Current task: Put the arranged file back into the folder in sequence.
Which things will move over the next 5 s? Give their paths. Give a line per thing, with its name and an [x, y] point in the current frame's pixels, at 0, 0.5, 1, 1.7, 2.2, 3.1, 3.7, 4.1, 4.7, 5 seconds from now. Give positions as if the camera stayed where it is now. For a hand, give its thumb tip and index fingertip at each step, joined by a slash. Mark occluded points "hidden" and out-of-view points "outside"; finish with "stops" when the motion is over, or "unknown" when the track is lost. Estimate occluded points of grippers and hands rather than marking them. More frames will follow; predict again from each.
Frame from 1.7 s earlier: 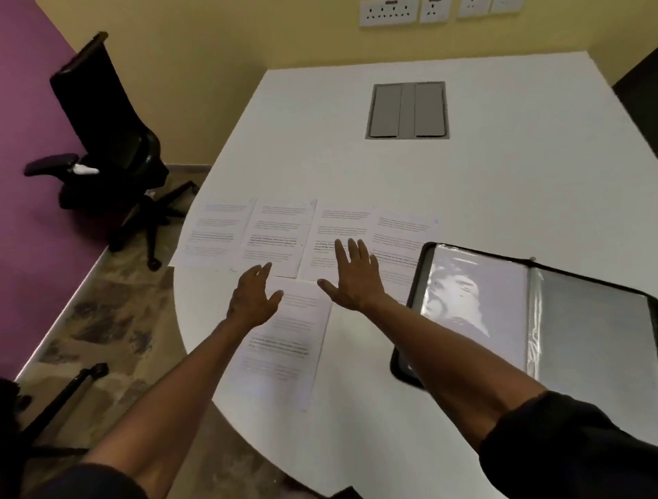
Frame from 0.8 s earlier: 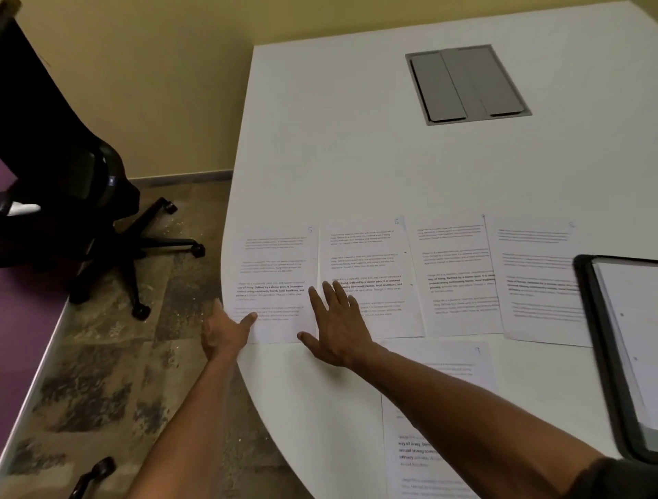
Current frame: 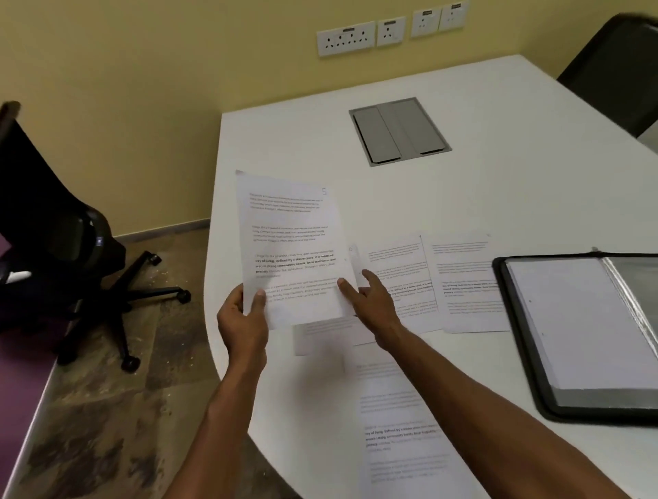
printed paper sheet: [295, 250] [486, 294] outside outside outside outside outside outside outside outside
clear plastic sleeve: [640, 293] [640, 293] [640, 293] [647, 314] [646, 316] [654, 316] [653, 313] [650, 311] [642, 311] [636, 311]
left hand: [262, 290]/[257, 281] [462, 345]/[446, 326] [632, 365]/[638, 385] outside outside outside outside outside outside outside
right hand: [340, 279]/[358, 271] [544, 338]/[546, 329] outside outside outside outside outside outside outside outside

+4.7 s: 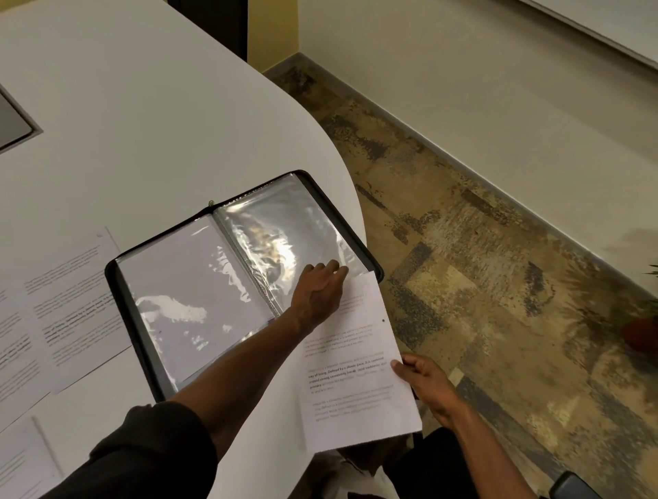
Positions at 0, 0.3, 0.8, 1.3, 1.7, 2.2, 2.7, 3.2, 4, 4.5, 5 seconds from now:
printed paper sheet: [353, 363] [345, 362] [348, 358] [341, 342] [341, 337] [331, 315] [302, 266] [279, 241] [267, 235] [198, 292] [193, 295]
clear plastic sleeve: [288, 235] [289, 235] [289, 235] [290, 235] [291, 236] [291, 237] [294, 245] [275, 237] [265, 238] [199, 298] [196, 302]
left hand: [342, 281]/[342, 271] [352, 280]/[349, 274] [352, 283]/[349, 280] [350, 277]/[346, 286] [350, 288]/[347, 280] [322, 300]/[317, 298] [309, 303]/[310, 307] [304, 301]/[305, 303] [271, 319]/[271, 313] [121, 417]/[112, 399] outside
right hand: [393, 361]/[384, 358] [381, 341]/[376, 327] [373, 315]/[371, 307] [358, 280]/[362, 281] [390, 365]/[392, 365] [367, 349]/[369, 338] [331, 300]/[329, 292] [320, 268]/[304, 268] [279, 277]/[293, 262] [164, 375]/[166, 362] [10, 463]/[32, 428]

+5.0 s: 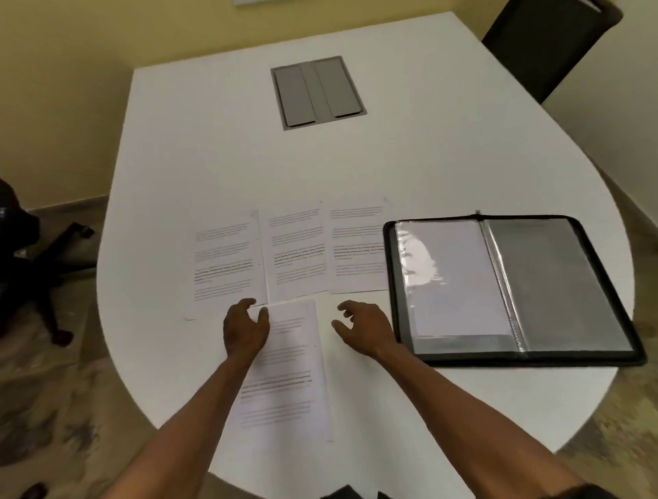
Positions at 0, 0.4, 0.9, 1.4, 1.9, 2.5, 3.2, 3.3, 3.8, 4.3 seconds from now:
printed paper sheet: [225, 263] [225, 263] [224, 261] [255, 275] [389, 333] [559, 382] [657, 422] [654, 427] outside [633, 432]
left hand: [261, 309]/[251, 302] [206, 308]/[188, 305] [189, 297]/[181, 293] [245, 298]/[242, 286] [351, 347]/[341, 323] [518, 363]/[511, 336] [562, 352]/[562, 349] [556, 348]/[559, 351] [557, 345]/[555, 349] [560, 343]/[561, 346]
right hand: [329, 322]/[336, 308] [259, 316]/[268, 295] [256, 310]/[269, 299] [295, 280]/[297, 290] [450, 386]/[453, 367] [649, 445]/[642, 432] outside outside outside outside

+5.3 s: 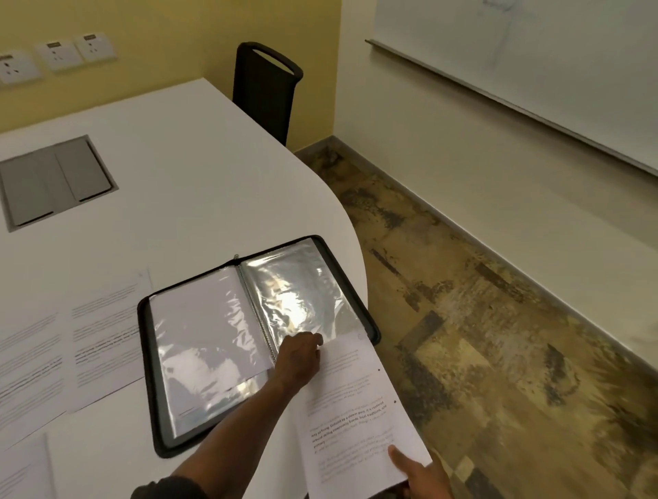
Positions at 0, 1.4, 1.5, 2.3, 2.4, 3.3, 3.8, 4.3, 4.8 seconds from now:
printed paper sheet: [355, 412] [330, 368] [330, 368] [334, 370] [335, 370] [338, 374] [318, 327] [312, 312] [306, 304]
right hand: [376, 439]/[388, 426] [346, 395]/[360, 387] [345, 394]/[352, 390] unknown

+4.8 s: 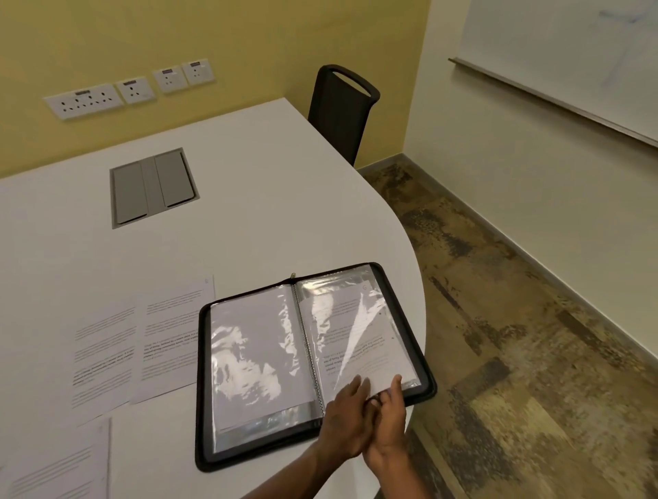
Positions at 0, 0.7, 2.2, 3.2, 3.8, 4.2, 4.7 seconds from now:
printed paper sheet: [358, 343] [255, 350] stops
printed paper sheet: [104, 358] [104, 358] [104, 358] [83, 360] [25, 358] [162, 413] [277, 450]
clear plastic sleeve: [357, 334] [356, 338] [254, 357] stops
left hand: [375, 396]/[371, 377] [342, 420]/[337, 387] [108, 498]/[99, 481] [54, 387]/[26, 395] outside/[12, 375] [96, 458]/[121, 421] [252, 446]/[255, 417]
right hand: [390, 371]/[369, 369] [397, 386]/[391, 389] [167, 455]/[171, 446] [64, 424]/[88, 394] [56, 407]/[99, 416] [182, 471]/[203, 453] [343, 493]/[348, 477]

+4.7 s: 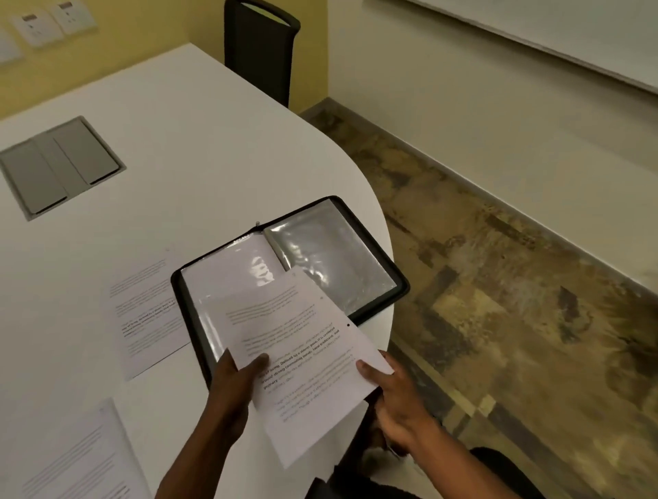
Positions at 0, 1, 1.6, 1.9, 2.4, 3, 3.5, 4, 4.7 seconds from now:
printed paper sheet: [293, 360] [432, 336] [425, 345] [425, 350] [392, 360] [395, 365] [397, 351] [386, 347] [319, 257]
clear plastic sleeve: [331, 252] [325, 251] [325, 252] [326, 252] [325, 252] [326, 254] [324, 253] [325, 253] [318, 256]
left hand: [272, 358]/[267, 337] [344, 315]/[346, 315] [345, 308]/[343, 311] [340, 306]/[343, 304] [343, 310]/[343, 311] [350, 305]/[351, 305] [362, 300]/[363, 295] [358, 298]/[359, 295] [353, 297]/[353, 292]
right hand: [361, 364]/[360, 356] [476, 369]/[479, 355] [470, 377]/[474, 363] [466, 383]/[468, 368] [432, 384]/[431, 369] [438, 388]/[438, 374] [434, 365]/[433, 356] [417, 384]/[418, 368] [351, 301]/[348, 291]

